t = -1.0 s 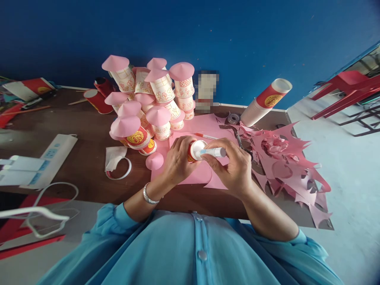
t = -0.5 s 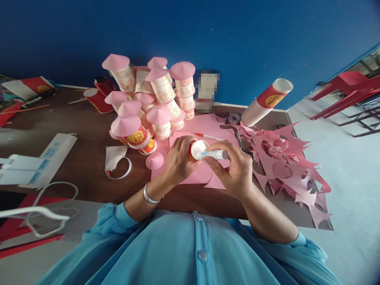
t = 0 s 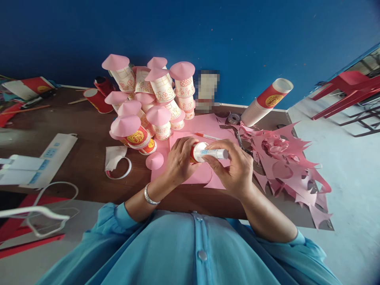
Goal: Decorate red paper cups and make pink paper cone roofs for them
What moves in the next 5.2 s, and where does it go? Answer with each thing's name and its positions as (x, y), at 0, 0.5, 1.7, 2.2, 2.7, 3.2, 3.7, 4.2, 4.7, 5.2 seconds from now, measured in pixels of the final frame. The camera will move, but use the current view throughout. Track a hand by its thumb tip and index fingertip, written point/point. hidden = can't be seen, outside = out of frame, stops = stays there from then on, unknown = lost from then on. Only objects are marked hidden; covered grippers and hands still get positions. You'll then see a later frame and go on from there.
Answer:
clear glue tube: (214, 154) (215, 153) (218, 148) (218, 149) (226, 156) (216, 162) (214, 166) (216, 167) (200, 165) (204, 168)
left hand: (195, 155)/(199, 143) (196, 154)/(200, 142) (198, 156)/(200, 142) (199, 156)/(200, 142) (199, 154)/(195, 140) stops
right hand: (205, 154)/(207, 150) (205, 153)/(208, 149) (210, 149)/(213, 145) (210, 149)/(214, 145) (216, 155)/(222, 152) (207, 161)/(210, 157) (206, 166)/(210, 162) (208, 167)/(211, 162) (201, 179)/(198, 179) (203, 175)/(200, 176)

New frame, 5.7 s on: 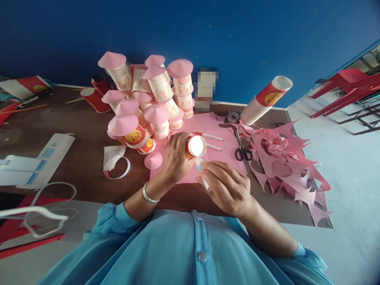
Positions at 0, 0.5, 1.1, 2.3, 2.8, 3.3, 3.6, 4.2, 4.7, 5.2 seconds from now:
clear glue tube: (202, 172) (215, 173) (208, 162) (222, 147) (224, 157) (228, 141) (226, 141) (210, 149) (198, 154) (194, 153)
left hand: (190, 149)/(193, 137) (199, 153)/(195, 139) (197, 155)/(200, 145) (196, 155)/(197, 143) (199, 154)/(195, 140) (198, 154)/(193, 139) (200, 152)/(198, 137) (208, 161)/(203, 141) (201, 155)/(197, 157) (198, 154)/(189, 158)
right hand: (201, 176)/(198, 177) (206, 175)/(210, 169) (201, 163)/(199, 156) (215, 147)/(216, 145) (218, 158)/(220, 154) (233, 143)/(229, 140) (234, 138)/(226, 142) (220, 145)/(207, 149) (208, 160)/(206, 151) (203, 159)/(203, 155)

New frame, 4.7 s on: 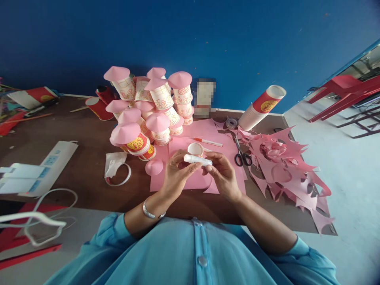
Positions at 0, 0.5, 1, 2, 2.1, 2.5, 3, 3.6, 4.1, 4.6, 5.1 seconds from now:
clear glue tube: (198, 160) (194, 159) (197, 159) (197, 163) (196, 164) (195, 166) (226, 137) stops
pink paper cone roof: (154, 166) (154, 166) (154, 166) (154, 166) (154, 166) (154, 166) (154, 166) (159, 170) (161, 174) (173, 167) (198, 150)
left hand: (201, 161)/(197, 163) (198, 161)/(189, 164) (197, 164)/(191, 157) (184, 158)/(181, 158) (187, 159)/(182, 159) (190, 170)/(189, 156) (152, 176)/(147, 162) (158, 175)/(156, 166) (161, 178)/(159, 168) (157, 167)/(162, 165) (189, 145)/(185, 151)
right hand: (207, 166)/(206, 157) (203, 165)/(203, 161) (204, 165)/(207, 160) (208, 168)/(205, 165) (208, 171)/(204, 168) (204, 168)/(205, 166) (232, 139)/(230, 135) (204, 168)/(200, 166) (177, 180)/(174, 172) (182, 170)/(190, 177) (209, 153)/(210, 161)

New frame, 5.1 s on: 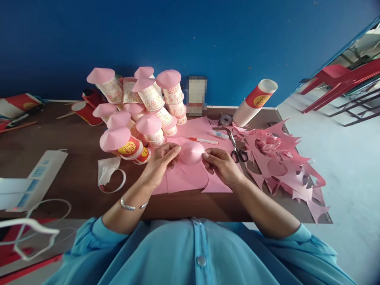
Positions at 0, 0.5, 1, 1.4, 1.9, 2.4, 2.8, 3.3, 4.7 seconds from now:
left hand: (182, 147)/(179, 153) (189, 144)/(181, 152) (188, 145)/(180, 151) (188, 145)/(180, 151) (187, 145)/(180, 152) (188, 146)/(180, 153) (187, 146)/(180, 152) (188, 146)/(180, 151) (185, 145)/(178, 153)
right hand: (203, 154)/(205, 161) (203, 148)/(206, 157) stops

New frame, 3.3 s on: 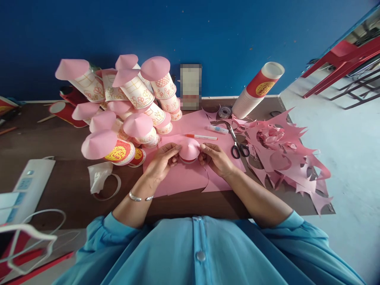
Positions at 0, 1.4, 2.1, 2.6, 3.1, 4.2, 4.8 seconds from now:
red paper cup: (189, 160) (189, 160) hidden hidden (183, 157) (182, 159) (181, 160)
left hand: (184, 147)/(176, 152) (181, 146)/(174, 154) (193, 157)/(188, 135) (194, 155)/(194, 139) (192, 165)/(183, 139) (187, 159)/(184, 145) (189, 159)/(185, 143)
right hand: (199, 145)/(202, 155) (198, 146)/(202, 153) (203, 147)/(207, 132) (200, 149)/(207, 133) (183, 155)/(190, 123) (178, 156)/(181, 129) (179, 155)/(180, 128)

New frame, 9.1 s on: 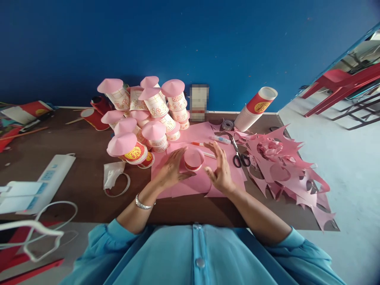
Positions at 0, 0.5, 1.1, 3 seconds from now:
left hand: (195, 172)/(188, 148) (195, 164)/(185, 151) (194, 167)/(184, 151) unknown
right hand: (203, 169)/(214, 141) (210, 153)/(216, 139) (207, 154)/(207, 147) (202, 157)/(201, 151)

